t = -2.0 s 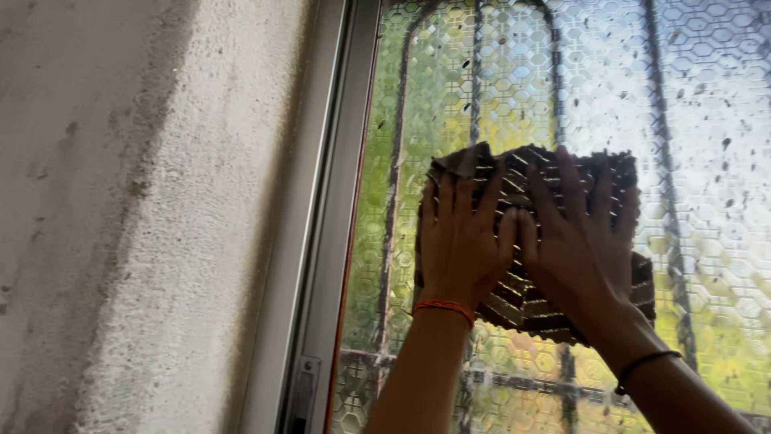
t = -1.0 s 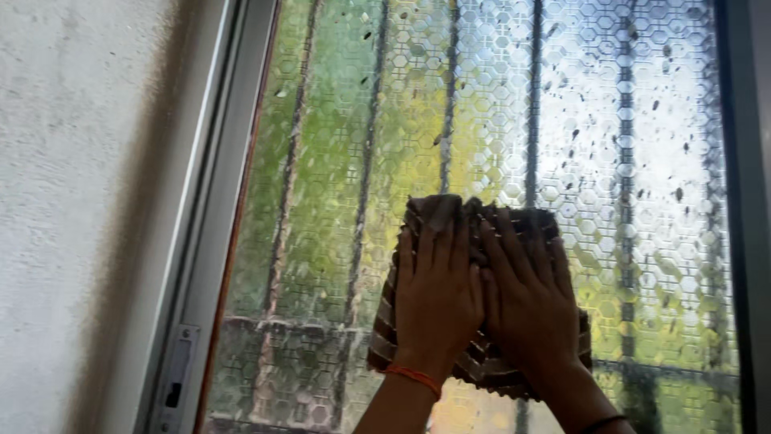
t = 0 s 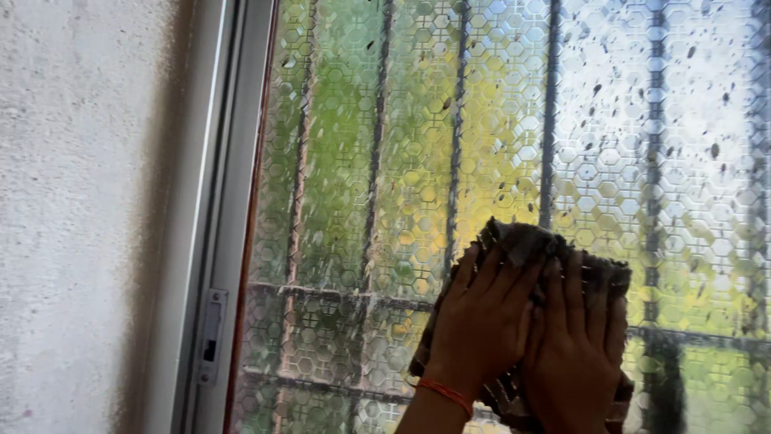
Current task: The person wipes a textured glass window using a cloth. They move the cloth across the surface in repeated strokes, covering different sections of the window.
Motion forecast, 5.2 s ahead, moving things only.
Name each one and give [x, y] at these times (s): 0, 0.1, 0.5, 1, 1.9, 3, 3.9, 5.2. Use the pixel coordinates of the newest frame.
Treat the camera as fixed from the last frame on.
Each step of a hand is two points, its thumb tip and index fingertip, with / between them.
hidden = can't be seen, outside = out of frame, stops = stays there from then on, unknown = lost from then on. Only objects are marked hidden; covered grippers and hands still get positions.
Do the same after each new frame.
brown striped cloth: [526, 328] [480, 323] [343, 268] [320, 201] [351, 72] outside outside outside
left hand: [532, 305]/[538, 255] [481, 296]/[487, 245] [332, 237]/[335, 194] [302, 171]/[293, 128] [332, 40]/outside outside outside outside
right hand: [535, 309]/[555, 265] [488, 299]/[506, 255] [341, 248]/[352, 202] [307, 178]/[308, 134] [333, 48]/[333, 6] outside outside outside

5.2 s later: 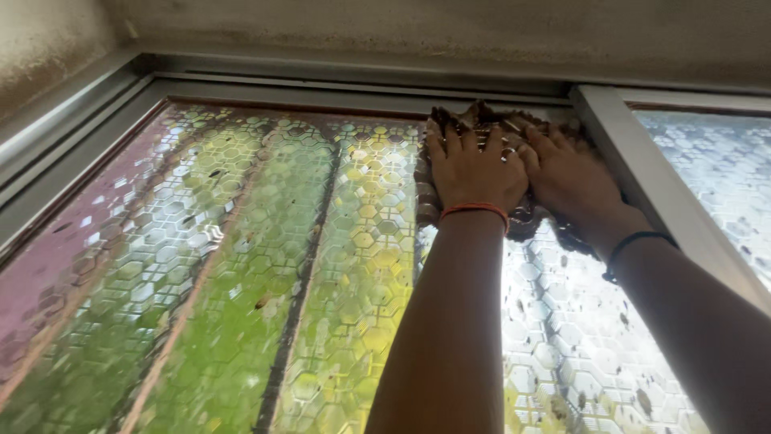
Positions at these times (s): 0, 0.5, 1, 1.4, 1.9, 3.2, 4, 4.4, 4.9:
brown striped cloth: [520, 178] [450, 176] [290, 166] [254, 149] [281, 142] [520, 164] [311, 150] [247, 133] [266, 159]
left hand: [512, 152]/[492, 124] [434, 152]/[421, 123] [268, 137]/[260, 108] [232, 126]/[222, 102] [260, 118]/[247, 87] [504, 146]/[484, 116] [288, 124]/[277, 93] [226, 109]/[205, 81] [245, 128]/[218, 101]
right hand: [524, 151]/[525, 122] [449, 154]/[461, 122] [277, 141]/[301, 111] [231, 130]/[249, 105] [274, 124]/[289, 94] [516, 146]/[521, 117] [307, 126]/[324, 95] [229, 116]/[241, 86] [254, 135]/[263, 112]

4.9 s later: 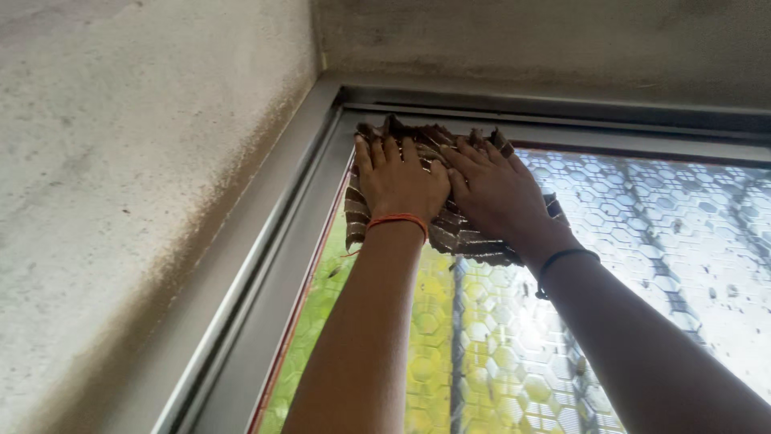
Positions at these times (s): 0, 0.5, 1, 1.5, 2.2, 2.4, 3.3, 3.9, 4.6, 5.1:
brown striped cloth: [452, 193] [603, 203] [740, 216] [711, 265] [452, 253] [438, 272] [758, 377] outside [576, 399] [440, 400]
left hand: [437, 162]/[400, 133] [592, 178]/[545, 144] [735, 198]/[684, 159] [707, 227]/[664, 187] [439, 217]/[415, 178] [429, 233]/[403, 196] [755, 330]/[678, 269] outside [571, 361]/[535, 287] [431, 353]/[401, 293]
right hand: [452, 171]/[448, 145] [616, 185]/[601, 155] [752, 198]/[738, 163] [728, 245]/[728, 201] [453, 233]/[461, 191] [443, 250]/[449, 207] outside/[754, 289] outside [597, 362]/[605, 300] [453, 358]/[467, 294]

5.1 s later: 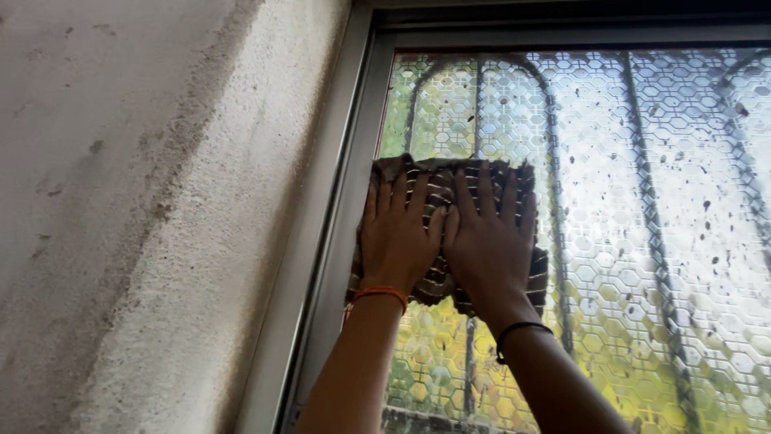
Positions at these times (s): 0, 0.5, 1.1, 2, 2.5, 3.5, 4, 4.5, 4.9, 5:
brown striped cloth: [448, 235] [571, 299] outside [503, 204] [464, 143] [471, 79] [628, 77] [762, 73] [743, 90] [726, 90]
left hand: [442, 209]/[421, 175] [565, 265]/[527, 224] outside/[744, 241] [495, 178]/[469, 144] [453, 119]/[427, 90] [471, 62]/[437, 37] [634, 62]/[600, 31] [759, 60]/[723, 29] [743, 67]/[718, 40] [726, 65]/[702, 38]
right hand: [455, 209]/[464, 170] [588, 275]/[587, 229] outside [505, 176]/[519, 137] [462, 120]/[468, 88] [483, 65]/[483, 35] [648, 54]/[652, 21] outside [750, 75]/[769, 50] [730, 67]/[753, 40]

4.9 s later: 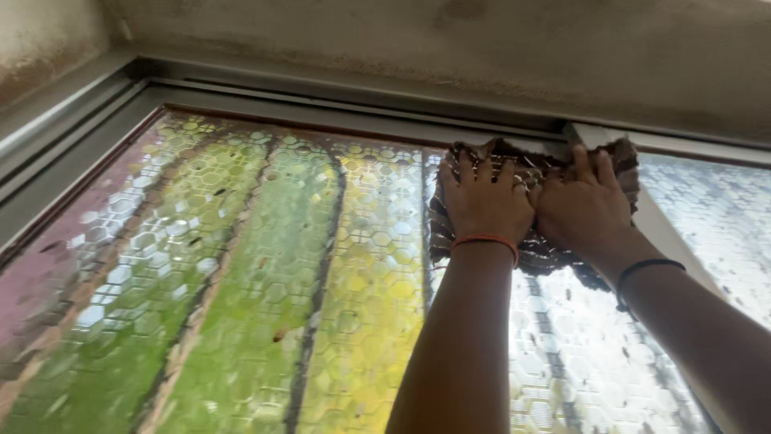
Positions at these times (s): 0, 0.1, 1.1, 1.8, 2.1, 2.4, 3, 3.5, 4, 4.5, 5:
brown striped cloth: [534, 211] [520, 209] [224, 172] [399, 187] [504, 207] [498, 213] [306, 190] [219, 213] [260, 253] [479, 262] [555, 308]
left hand: [525, 187]/[505, 160] [510, 182]/[492, 156] [199, 137]/[188, 110] [388, 161]/[370, 132] [497, 182]/[472, 152] [493, 184]/[473, 154] [286, 153]/[274, 126] [199, 170]/[178, 140] [246, 207]/[219, 177] [474, 227]/[431, 194] [560, 272]/[511, 229]
right hand: [537, 197]/[550, 178] [520, 187]/[537, 167] [205, 148]/[225, 121] [403, 173]/[412, 145] [511, 185]/[523, 159] [507, 188]/[526, 165] [300, 161]/[331, 134] [200, 191]/[220, 159] [261, 231]/[273, 192] [491, 244]/[489, 213] [568, 279]/[568, 242]

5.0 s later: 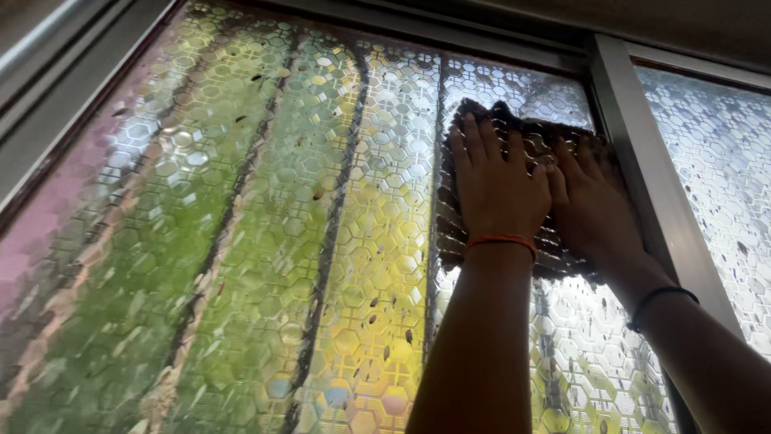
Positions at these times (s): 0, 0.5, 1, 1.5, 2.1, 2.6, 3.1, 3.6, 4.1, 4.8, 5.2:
brown striped cloth: [536, 197] [461, 233] [224, 186] [190, 252] [485, 304] [568, 365] [424, 384] [215, 306] [68, 355] outside outside
left hand: [544, 163]/[509, 126] [459, 190]/[435, 149] [216, 141]/[206, 100] [193, 205]/[183, 165] [487, 263]/[443, 210] [579, 325]/[536, 261] [429, 344]/[416, 278] [217, 267]/[216, 212] [81, 305]/[94, 245] outside/[418, 394] outside/[584, 390]
right hand: [551, 171]/[558, 141] [474, 209]/[497, 172] [231, 156]/[266, 121] [190, 223]/[218, 176] [506, 280]/[507, 229] [594, 349]/[607, 301] [438, 359]/[466, 305] [215, 277]/[265, 227] [70, 316]/[140, 255] outside/[487, 404] outside/[645, 414]

